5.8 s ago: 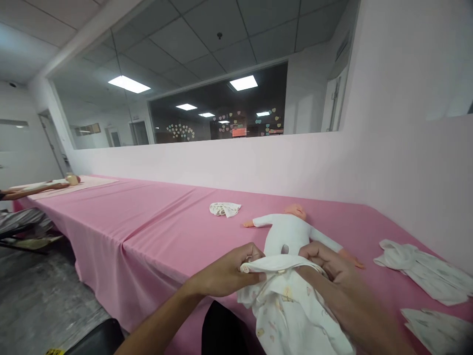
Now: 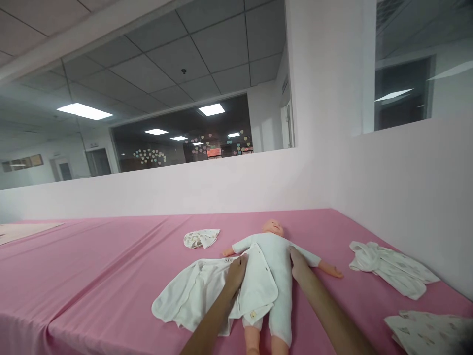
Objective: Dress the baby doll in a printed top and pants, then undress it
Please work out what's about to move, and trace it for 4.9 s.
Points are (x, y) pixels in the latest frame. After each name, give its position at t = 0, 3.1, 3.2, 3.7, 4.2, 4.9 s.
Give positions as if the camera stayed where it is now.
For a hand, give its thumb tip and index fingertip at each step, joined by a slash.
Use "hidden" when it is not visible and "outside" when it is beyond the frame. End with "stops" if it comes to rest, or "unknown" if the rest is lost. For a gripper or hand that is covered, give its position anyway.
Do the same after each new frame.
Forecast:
white printed baby top: (211, 291) hidden hidden (241, 280) (238, 278) (235, 275)

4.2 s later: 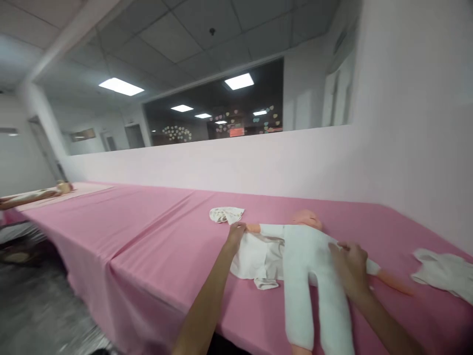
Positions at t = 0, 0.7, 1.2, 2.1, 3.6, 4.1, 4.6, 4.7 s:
white printed baby top: (265, 258) (264, 256) (271, 236) (278, 244) (276, 250) (309, 266) (357, 288) (369, 293)
baby doll with white cloth body: (312, 261) (312, 259) (314, 253) (315, 265) (299, 261) (299, 259) (296, 259) (294, 257)
left hand: (246, 222)/(247, 225) (260, 208)/(260, 205) (280, 250)/(283, 237) (341, 250)/(346, 239) (379, 268)/(371, 252) (377, 266)/(352, 255) (376, 276)/(357, 263) (377, 277)/(357, 263)
right hand: (329, 238)/(333, 236) (261, 224)/(263, 224) (272, 218)/(275, 218) (383, 295)/(384, 305) (343, 260)/(346, 261) unknown

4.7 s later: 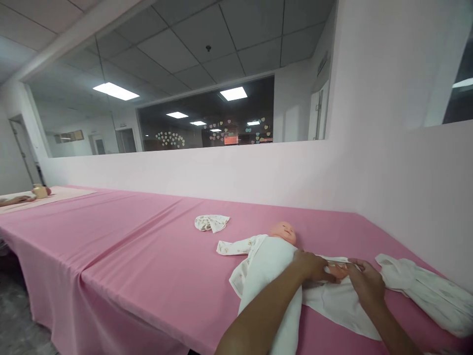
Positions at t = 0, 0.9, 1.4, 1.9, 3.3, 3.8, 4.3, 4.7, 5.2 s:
white printed baby top: (333, 299) (309, 279) (291, 263) (294, 266) (276, 264) (280, 264) (282, 263) (278, 262) (277, 265)
baby doll with white cloth body: (271, 265) (276, 275) stops
left hand: (344, 283)/(329, 270) (289, 253)/(280, 243) (249, 250)/(249, 261) (241, 264)/(244, 258) (270, 241)/(271, 239) (272, 241)/(273, 240) (274, 236)/(274, 236) (276, 239)/(276, 242) (274, 241)/(276, 241)
right hand: (350, 263)/(349, 261) (335, 291)/(340, 288) (291, 284)/(287, 275) (290, 264)/(296, 263) (281, 242)/(289, 244) (291, 243)/(293, 249) unknown

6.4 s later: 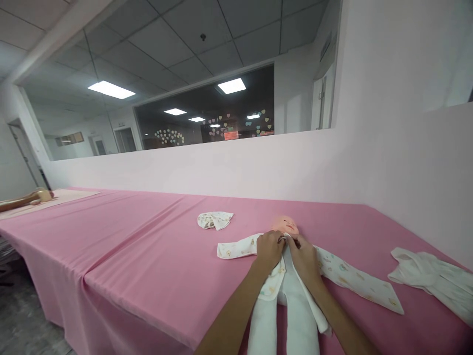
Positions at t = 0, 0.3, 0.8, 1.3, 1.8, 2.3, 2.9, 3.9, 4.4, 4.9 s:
left hand: (282, 238)/(283, 240) (281, 239)/(283, 242) (280, 238)/(283, 240) (279, 234)/(282, 241) (277, 250)/(280, 250) (275, 254)/(276, 260) (272, 252)/(276, 258) (275, 260)/(282, 263) (277, 260)/(280, 266) (280, 253)/(282, 261)
right hand: (289, 235)/(286, 237) (288, 236)/(284, 236) (288, 237)/(282, 237) (286, 237)/(284, 234) (293, 252)/(292, 252) (293, 252)/(288, 254) (293, 257)/(287, 253) (291, 259)/(281, 255) (285, 258)/(276, 252) (287, 259)/(279, 251)

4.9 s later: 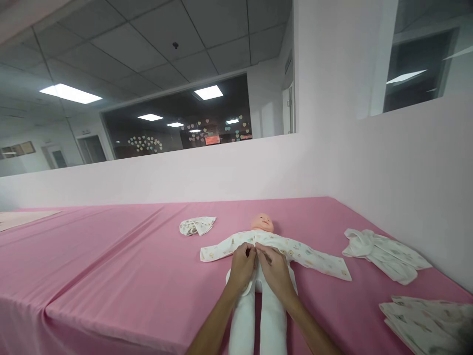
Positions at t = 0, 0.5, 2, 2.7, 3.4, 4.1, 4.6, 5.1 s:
left hand: (255, 245)/(258, 253) (255, 251)/(256, 246) (252, 254)/(255, 265) (251, 254)/(255, 259) (252, 255)/(254, 261) (255, 258)/(256, 261) (254, 259)/(255, 264) (250, 264)/(250, 262)
right hand: (261, 250)/(255, 244) (265, 258)/(260, 248) (258, 248)/(256, 251) (257, 256)/(252, 254) (256, 260)/(251, 254) (261, 257)/(256, 255) (258, 260)/(253, 256) (257, 266)/(249, 258)

